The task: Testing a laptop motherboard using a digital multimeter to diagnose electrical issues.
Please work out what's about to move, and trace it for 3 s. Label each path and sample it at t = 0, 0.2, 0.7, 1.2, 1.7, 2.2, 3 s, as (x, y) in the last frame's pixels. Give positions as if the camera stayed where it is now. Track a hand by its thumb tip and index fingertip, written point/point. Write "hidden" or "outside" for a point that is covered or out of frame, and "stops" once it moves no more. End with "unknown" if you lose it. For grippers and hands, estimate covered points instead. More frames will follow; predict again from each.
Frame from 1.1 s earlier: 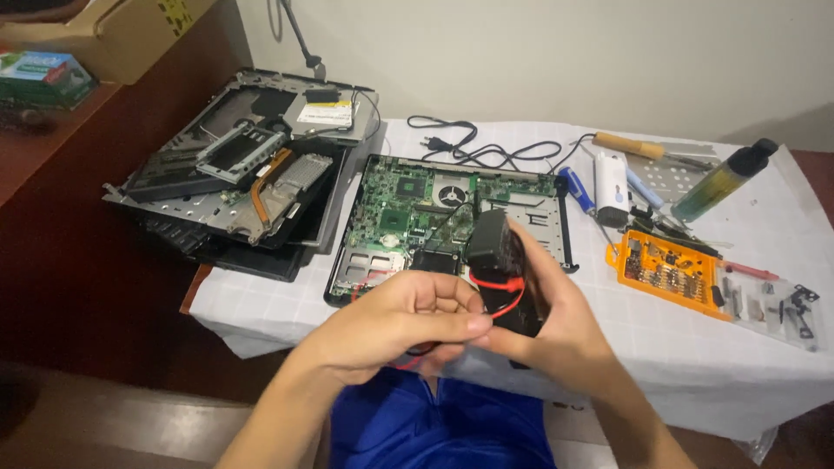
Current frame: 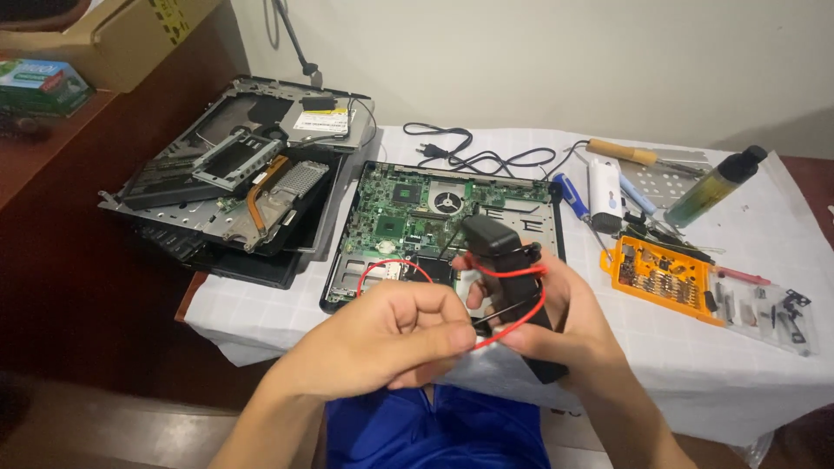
black digital multimeter: (513, 289) (512, 295) (611, 288) (678, 311) (678, 294) (542, 275) (502, 275)
red and black test leads: (477, 339) (483, 337) (488, 311) (473, 270) (477, 251) (462, 370) (441, 339)
left hand: (474, 340)/(452, 353) (478, 337)/(463, 345) (499, 327)/(483, 319) (446, 219)/(465, 215) (463, 158)/(472, 147) (393, 404)/(402, 317) (453, 329)/(446, 332)
right hand: (504, 337)/(480, 257) (526, 333)/(471, 266) (658, 322)/(568, 226) (737, 341)/(627, 234) (731, 314)/(625, 225) (517, 315)/(519, 241) (464, 332)/(520, 213)

